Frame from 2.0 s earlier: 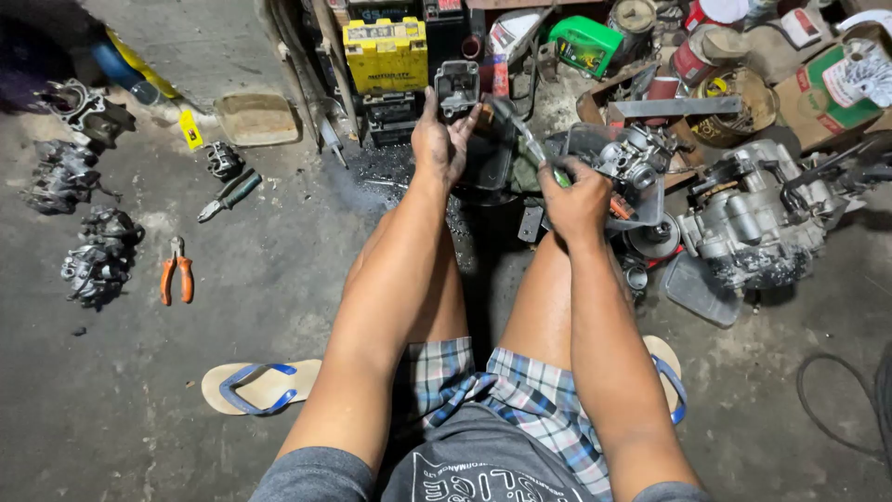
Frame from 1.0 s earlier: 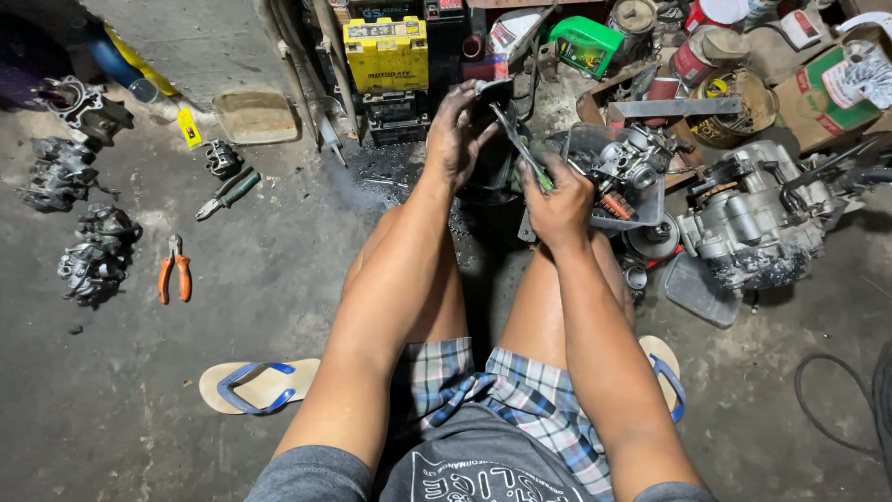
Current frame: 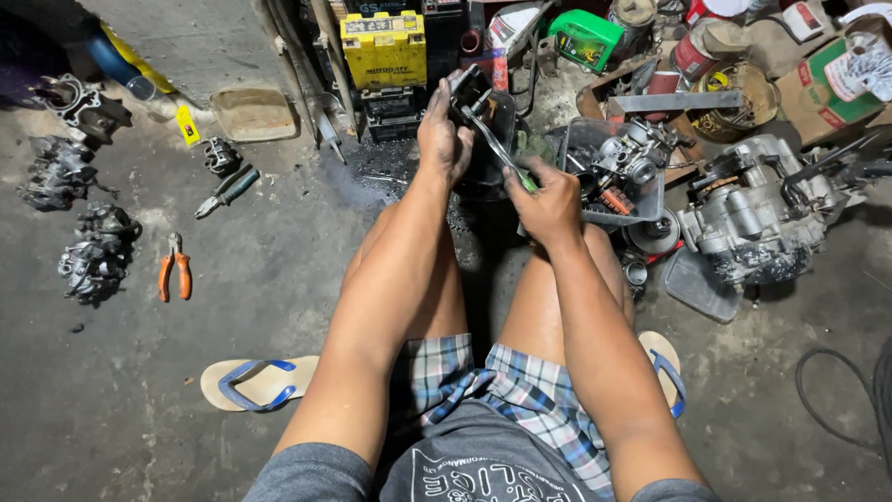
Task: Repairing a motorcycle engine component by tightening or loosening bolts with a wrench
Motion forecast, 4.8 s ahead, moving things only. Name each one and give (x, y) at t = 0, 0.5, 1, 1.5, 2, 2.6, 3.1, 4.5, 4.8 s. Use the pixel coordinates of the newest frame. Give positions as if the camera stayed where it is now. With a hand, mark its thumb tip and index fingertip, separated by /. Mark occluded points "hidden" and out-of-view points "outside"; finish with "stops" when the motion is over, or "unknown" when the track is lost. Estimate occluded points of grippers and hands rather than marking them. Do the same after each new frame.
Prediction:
green-handled toothbrush: (499, 148) (506, 145) (529, 139) (512, 156) (526, 128) (536, 125) (537, 124) (505, 174) (534, 133)
left hand: (441, 84)/(460, 73) (436, 82)/(452, 65) (413, 87)/(444, 76) (439, 81)/(460, 75) (469, 90)/(465, 69) (465, 87)/(458, 64) (480, 101)/(447, 60) (473, 100)/(457, 72) (469, 99)/(460, 77)
right hand: (512, 174)/(515, 161) (523, 160)/(508, 170) (543, 160)/(549, 156) (525, 174)/(531, 171) (541, 155)/(547, 149) (546, 155)/(552, 144) (546, 155)/(553, 144) (521, 190)/(528, 177) (545, 157)/(550, 156)

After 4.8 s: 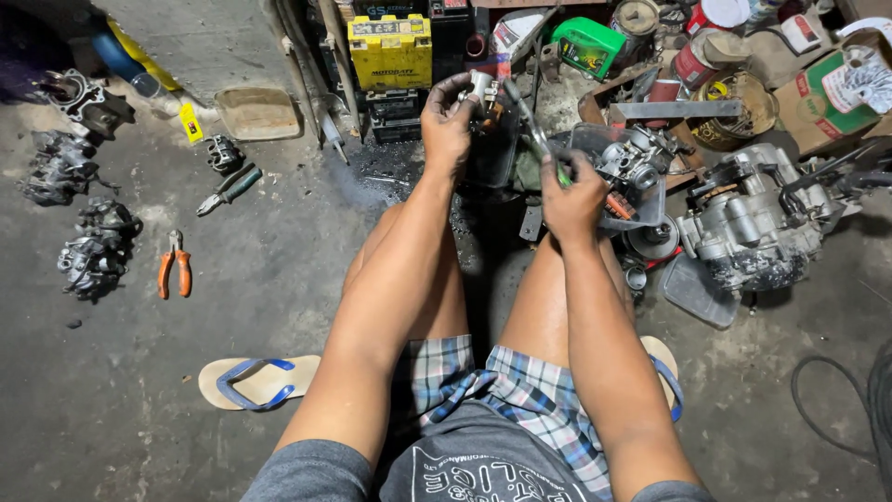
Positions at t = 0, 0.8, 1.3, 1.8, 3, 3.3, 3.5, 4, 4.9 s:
small metal carburetor float bowl: (481, 91) (484, 103) (467, 93) (479, 98) (481, 105) (477, 106) (481, 111) (479, 108) (469, 100)
green-handled toothbrush: (538, 135) (517, 136) (538, 132) (549, 132) (528, 136) (532, 140) (531, 139) (538, 140) (529, 137)
left hand: (473, 100)/(465, 78) (469, 94)/(458, 78) (444, 88)/(435, 77) (451, 94)/(446, 84) (463, 89)/(462, 73) (456, 95)/(462, 74) (463, 98)/(468, 75) (455, 96)/(459, 75) (446, 98)/(446, 73)
right hand: (549, 160)/(553, 159) (529, 167)/(539, 151) (555, 159)/(559, 150) (564, 157)/(570, 149) (541, 164)/(550, 146) (548, 167)/(549, 153) (545, 163)/(552, 152) (559, 166)/(561, 153) (548, 169)/(553, 155)

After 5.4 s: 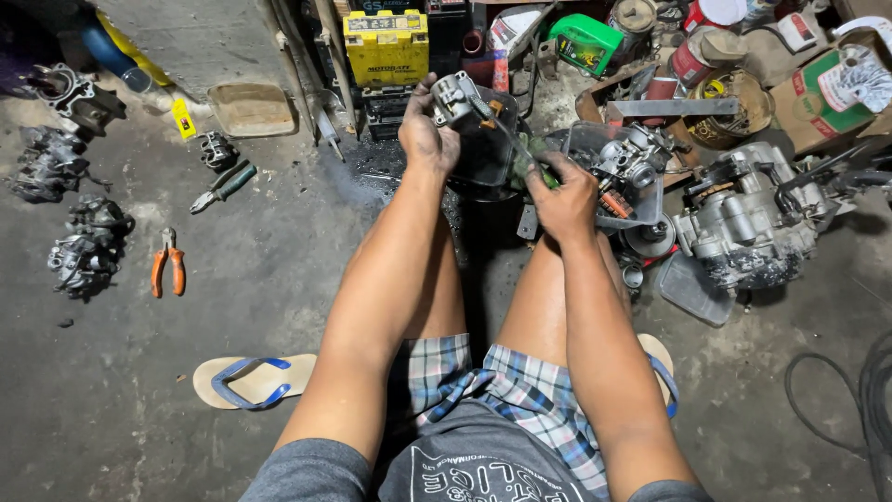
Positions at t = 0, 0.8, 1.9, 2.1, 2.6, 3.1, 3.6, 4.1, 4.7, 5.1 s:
small metal carburetor float bowl: (454, 99) (449, 97) (482, 110) (484, 111) (477, 107) (478, 106) (485, 109) (476, 103) (484, 109) (474, 104)
green-handled toothbrush: (514, 142) (516, 142) (539, 140) (528, 143) (527, 145) (527, 142) (528, 138) (519, 139) stops
left hand: (428, 96)/(429, 76) (426, 100)/(425, 80) (474, 109)/(470, 94) (469, 109)/(468, 99) (464, 109)/(464, 92) (469, 109)/(468, 88) (478, 113)/(478, 88) (471, 108)/(469, 80) (481, 115)/(480, 89) (468, 108)/(465, 82)
right hand: (534, 171)/(538, 156) (538, 171)/(541, 158) (552, 161)/(559, 160) (542, 165)/(548, 153) (542, 167)/(551, 156) (543, 166)/(550, 152) (542, 166)/(548, 154) (535, 168)/(541, 158) stops

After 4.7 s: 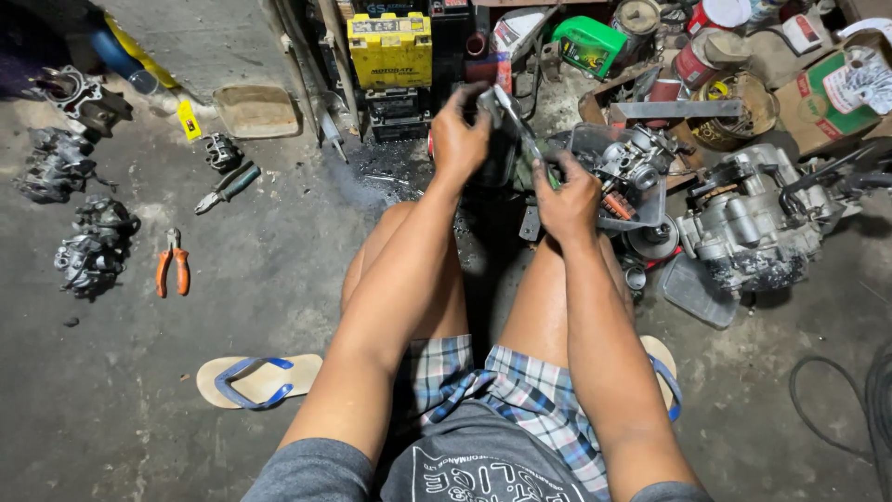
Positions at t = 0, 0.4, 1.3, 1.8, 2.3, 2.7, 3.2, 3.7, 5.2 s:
small metal carburetor float bowl: (486, 107) (477, 102) (486, 100) (482, 103) (482, 106) (484, 106) (486, 104) (492, 96) (513, 67)
green-handled toothbrush: (527, 139) (520, 138) (535, 135) (535, 141) (536, 137) (532, 138) (535, 137) (539, 137) (588, 90)
left hand: (484, 113)/(483, 87) (470, 107)/(468, 80) (465, 97)/(467, 82) (458, 93)/(462, 78) (463, 97)/(465, 76) (467, 94)/(469, 74) (468, 93)/(469, 72) (471, 86)/(472, 63) (484, 47)/(505, 40)
right hand: (540, 167)/(545, 159) (534, 166)/(543, 160) (554, 159)/(558, 151) (549, 165)/(552, 154) (553, 160)/(555, 153) (550, 165)/(552, 154) (552, 163)/(554, 155) (555, 166)/(561, 153) (616, 121)/(632, 111)

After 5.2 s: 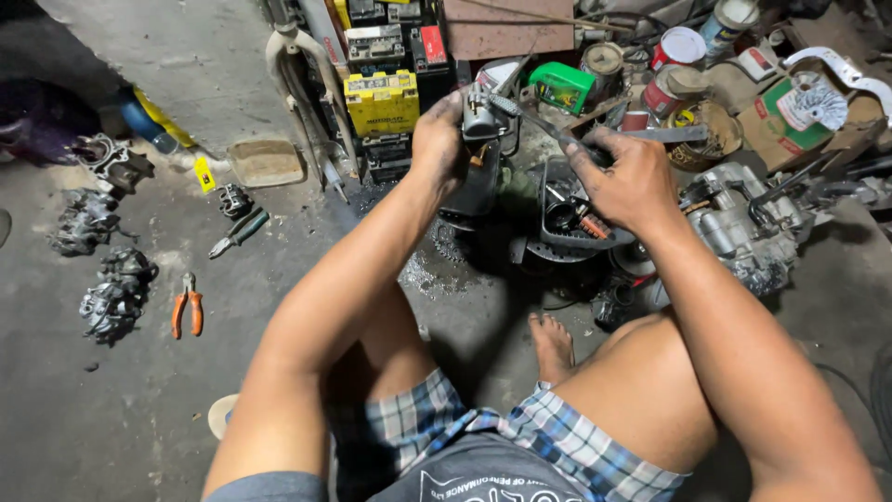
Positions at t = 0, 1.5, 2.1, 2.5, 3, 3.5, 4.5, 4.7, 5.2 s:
small metal carburetor float bowl: (482, 113) (487, 112) (466, 125) (466, 112) (476, 132) (476, 152) (476, 153) (473, 149) (476, 145)
green-handled toothbrush: (548, 128) (546, 141) (558, 126) (510, 214) (545, 152) (521, 167) (522, 162) (522, 167) (549, 144)
left hand: (454, 98)/(472, 91) (472, 73)/(489, 80) (468, 85)/(468, 107) (486, 119)/(468, 93) (491, 156)/(479, 117) (488, 174)/(475, 140) (489, 173)/(481, 144) (487, 167)/(479, 136) (490, 164)/(488, 127)
right hand: (576, 153)/(590, 143) (573, 160)/(578, 142) (577, 144)/(584, 140) (528, 223)/(536, 216) (568, 166)/(574, 169) (547, 186)/(551, 178) (552, 181)/(553, 173) (552, 187)/(553, 178) (567, 166)/(567, 158)

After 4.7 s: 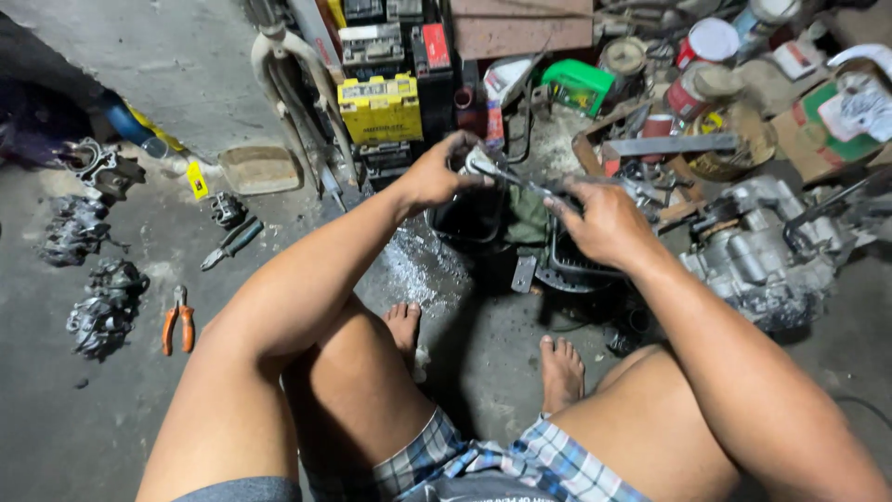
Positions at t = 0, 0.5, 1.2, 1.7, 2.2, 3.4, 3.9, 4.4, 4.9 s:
small metal carburetor float bowl: (477, 165) (480, 160) (473, 140) (489, 154) (496, 166) (482, 148) (477, 146) (469, 137) (477, 143)
green-handled toothbrush: (527, 185) (556, 161) (574, 176) (545, 161) (544, 170) (546, 161) (539, 169) (556, 160) (518, 230)
left hand: (491, 184)/(484, 151) (494, 181)/(493, 142) (480, 171)/(467, 115) (481, 186)/(475, 116) (477, 192)/(492, 123) (464, 175)/(468, 109) (471, 180)/(466, 102) stops
right hand: (558, 208)/(560, 197) (574, 186)/(575, 177) (570, 181)/(580, 168) (576, 181)/(587, 161) (564, 187)/(580, 171) (572, 181)/(585, 172) (568, 190)/(576, 184) (582, 185)/(591, 171) (539, 240)/(541, 229)

